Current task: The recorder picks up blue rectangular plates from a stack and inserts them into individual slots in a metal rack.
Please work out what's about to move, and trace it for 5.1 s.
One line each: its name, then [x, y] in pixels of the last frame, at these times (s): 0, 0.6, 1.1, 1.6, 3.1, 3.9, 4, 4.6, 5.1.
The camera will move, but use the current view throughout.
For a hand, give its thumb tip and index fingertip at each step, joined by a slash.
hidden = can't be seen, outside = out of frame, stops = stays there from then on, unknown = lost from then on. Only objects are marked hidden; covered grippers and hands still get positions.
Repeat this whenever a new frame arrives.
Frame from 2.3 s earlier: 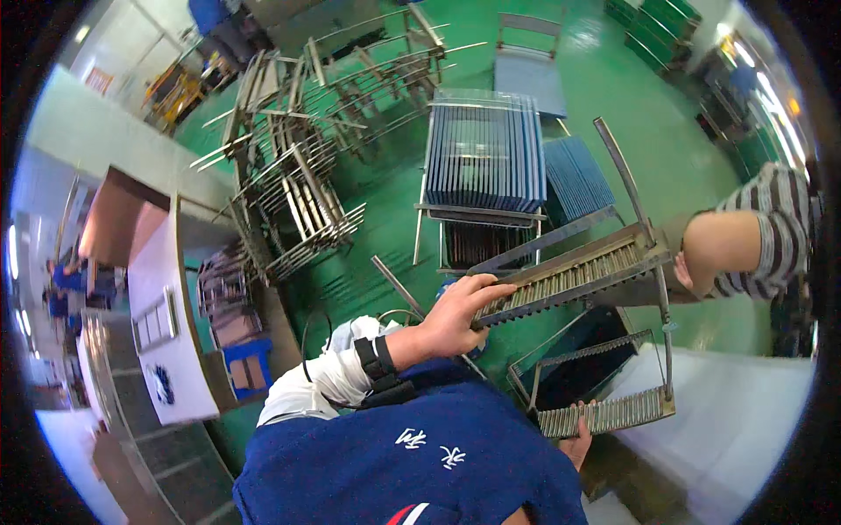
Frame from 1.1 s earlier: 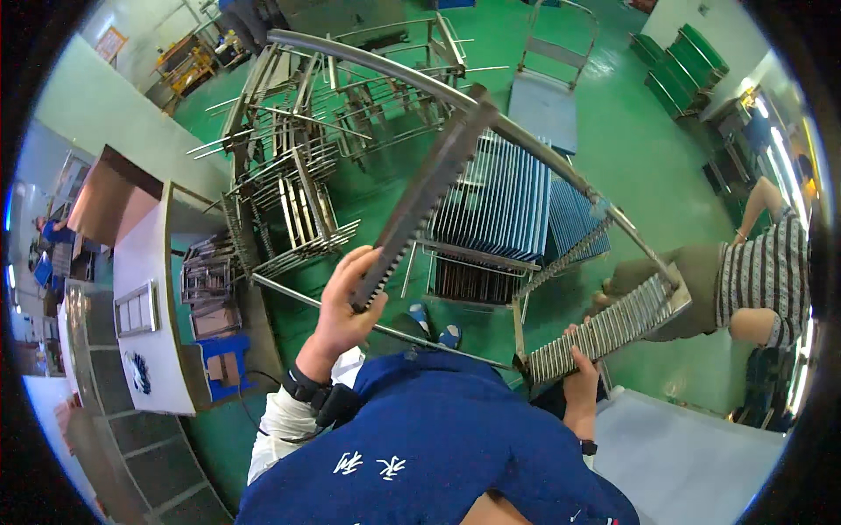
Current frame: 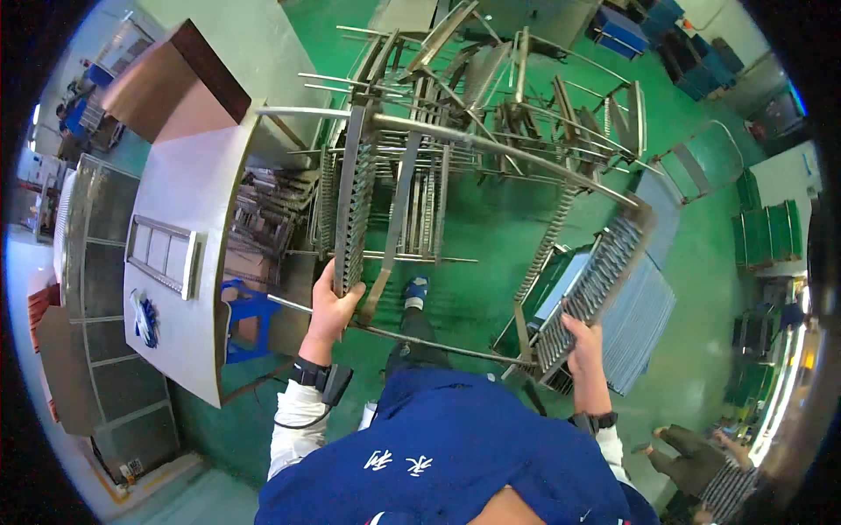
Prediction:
empty slotted metal rack: [460, 243] [400, 198] [393, 198] [395, 206] [392, 199] stops
empty slotted metal rack with wire handles: [467, 66] [467, 66] [467, 66] [467, 66] [467, 66] [467, 66] [463, 51] [462, 47] [390, 14]
left hand: [363, 288]/[353, 261] [339, 216]/[335, 209] [333, 223]/[324, 211] [340, 224]/[316, 205] [337, 215]/[325, 202] [376, 80]/[368, 70] [412, 46]/[401, 34] [427, 27]/[421, 35] [331, 7]/[334, 13]
right hand: [566, 321]/[572, 301] [468, 206]/[469, 202] [460, 218]/[464, 209] [461, 218]/[471, 218] [451, 200]/[470, 185] [514, 156]/[516, 162] [503, 121]/[503, 126] [480, 92]/[485, 100] [447, 20]/[446, 24]

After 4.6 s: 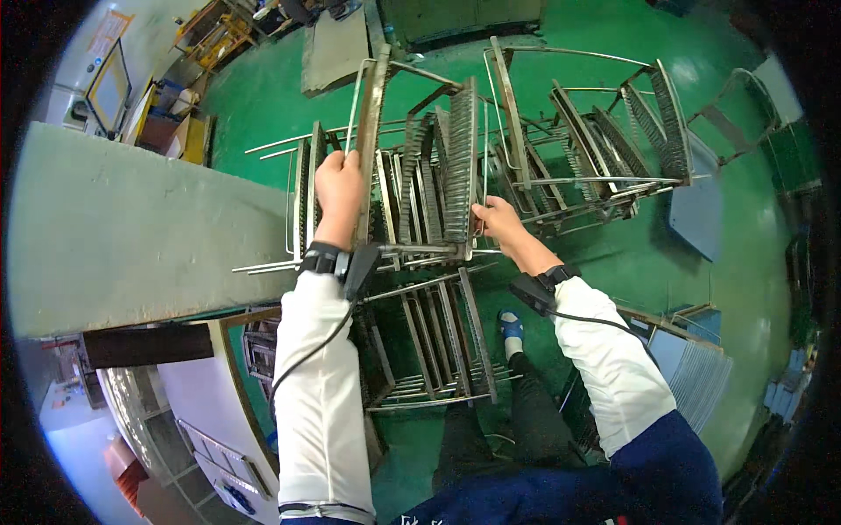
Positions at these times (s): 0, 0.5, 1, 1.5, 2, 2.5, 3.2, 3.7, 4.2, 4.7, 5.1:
empty slotted metal rack with wire handles: [420, 157] [281, 191] [329, 174] [370, 161] [363, 156] [319, 175] [326, 168] [320, 165] stops
empty slotted metal rack: [388, 194] [388, 194] [388, 194] [388, 194] [388, 194] [388, 194] [388, 194] [388, 194] [379, 189] [358, 189] [359, 189]
left hand: [351, 151]/[350, 166] [197, 233]/[208, 238] [253, 191]/[263, 197] [283, 156]/[283, 160] [271, 163]/[273, 167] [206, 197]/[207, 197] [219, 182]/[217, 180] [203, 214]/[208, 215] [329, 223]/[304, 200] [295, 225]/[284, 209] [294, 226]/[283, 212]
right hand: [473, 206]/[483, 200] [369, 160]/[372, 162] [444, 145]/[444, 154] [473, 132]/[473, 141] [467, 126]/[468, 134] [452, 149]/[456, 157] [439, 146]/[445, 154] [461, 170]/[458, 164] [466, 205]/[489, 208] [431, 194]/[460, 191] [433, 197]/[462, 191]

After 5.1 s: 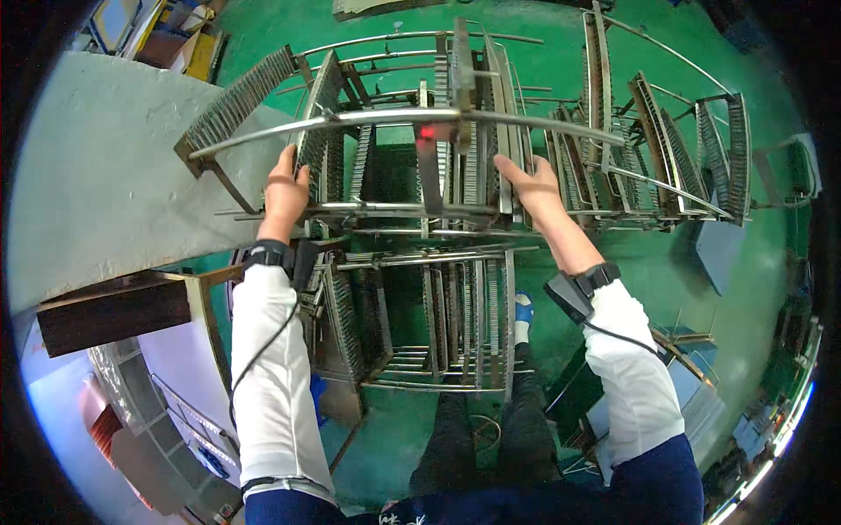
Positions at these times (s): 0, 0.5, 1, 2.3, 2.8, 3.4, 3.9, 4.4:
empty slotted metal rack: [407, 134] [404, 119] [406, 123] [435, 161] stops
left hand: [305, 168]/[292, 147] [299, 151]/[287, 133] [305, 208]/[288, 186] [468, 402]/[463, 400] [566, 406]/[565, 396] [575, 399]/[571, 392] [564, 451]/[561, 445] [585, 483]/[579, 477]
right hand: [501, 163]/[528, 162] [493, 131]/[519, 136] [507, 165]/[535, 161] [538, 469]/[531, 472] [539, 482]/[531, 483] [534, 493]/[529, 490] [554, 502]/[550, 501] [577, 509]/[574, 507]

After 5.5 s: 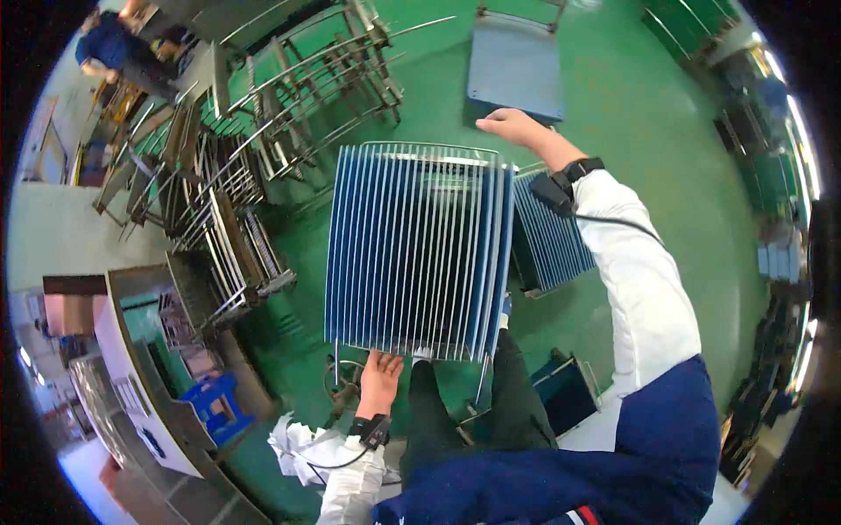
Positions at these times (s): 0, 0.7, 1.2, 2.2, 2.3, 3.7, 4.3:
metal rack full of blue plates: [420, 252] [421, 251] [481, 272] [593, 228] [594, 225] [605, 214] [605, 214]
left hand: [372, 352]/[383, 350] [359, 359]/[382, 348] [356, 323]/[377, 320] [597, 135]/[575, 142] [596, 132]/[575, 138] [391, 353]/[387, 346] [534, 400]/[530, 393]
right hand: [478, 125]/[486, 127] [415, 139]/[434, 149] [549, 203]/[552, 222] [611, 309]/[602, 301] [609, 307]/[601, 299] [520, 409]/[508, 412] [490, 468]/[483, 468]

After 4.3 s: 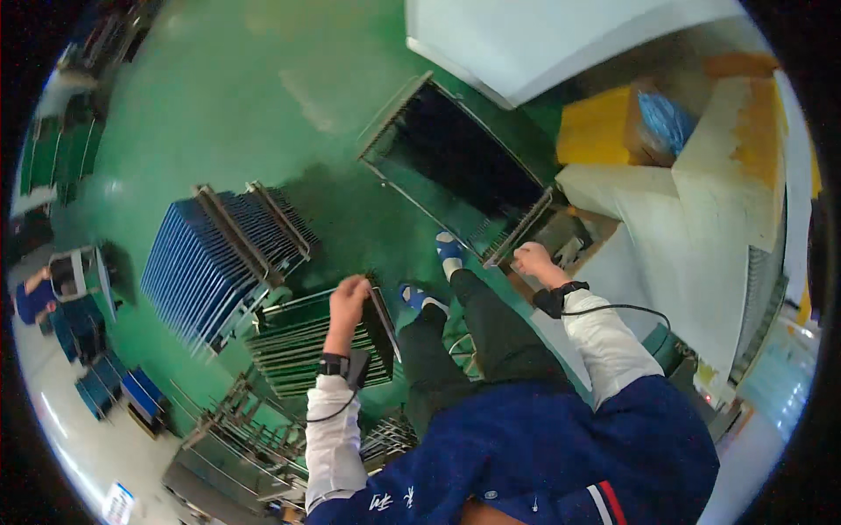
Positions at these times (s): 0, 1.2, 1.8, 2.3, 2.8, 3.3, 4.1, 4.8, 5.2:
metal rack partly filled with dark blue plates: [460, 168] [458, 170] [433, 198] [427, 209] [515, 277] [597, 335] [625, 339] [622, 321] [622, 321]
blue rectangular plate: hidden hidden hidden hidden hidden hidden [631, 375] [623, 360] [671, 388]
left hand: [368, 284]/[368, 280] [386, 113]/[369, 116] [330, 158]/[332, 172] [251, 188]/[263, 201] [333, 191]/[335, 213] [570, 278]/[562, 292] [622, 300]/[615, 307] [409, 349]/[406, 356] [396, 382]/[399, 385]
right hand: [517, 252]/[519, 258] [534, 217]/[528, 228] [546, 215]/[543, 225] [595, 232]/[588, 245] [656, 336]/[639, 341] [668, 396]/[659, 391] [620, 392]/[626, 383] [618, 382]/[623, 374] [685, 413]/[694, 402]

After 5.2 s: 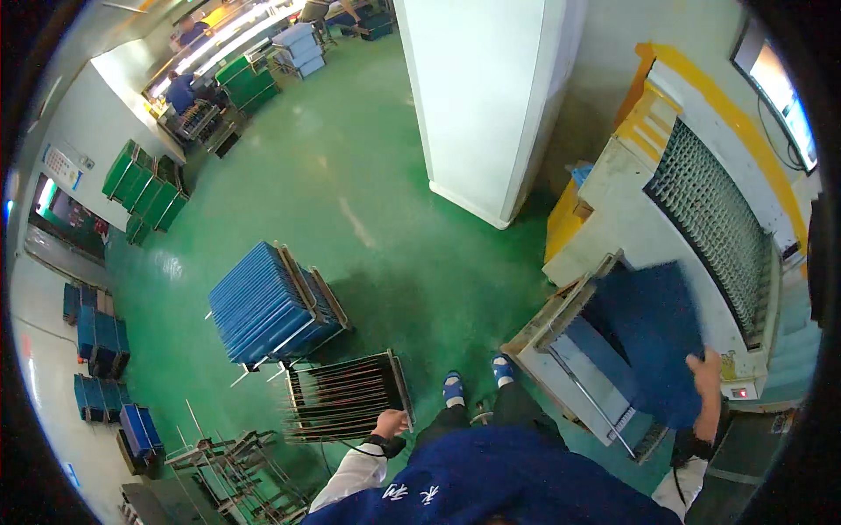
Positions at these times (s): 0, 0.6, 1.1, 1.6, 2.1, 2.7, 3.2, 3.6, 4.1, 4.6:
blue rectangular plate: [653, 339] [724, 249] [729, 214] [723, 197] [727, 190] [727, 190] [727, 190] [727, 190] [727, 190] hidden
left hand: [404, 410]/[407, 415] [431, 393]/[431, 397] [439, 397]/[440, 401] [437, 409]/[438, 412] [443, 424]/[444, 432] [455, 404]/[458, 407] [434, 399]/[433, 405] [420, 425]/[419, 435] [447, 412]/[447, 414] [455, 407]/[455, 409]
right hand: [690, 363]/[696, 351] [744, 309]/[743, 304] [739, 246]/[734, 245] [712, 211]/[719, 206] [716, 206]/[723, 203] [676, 293]/[669, 294] [603, 385]/[608, 370] [619, 365]/[628, 351] [618, 363]/[624, 357] [620, 361]/[628, 347]

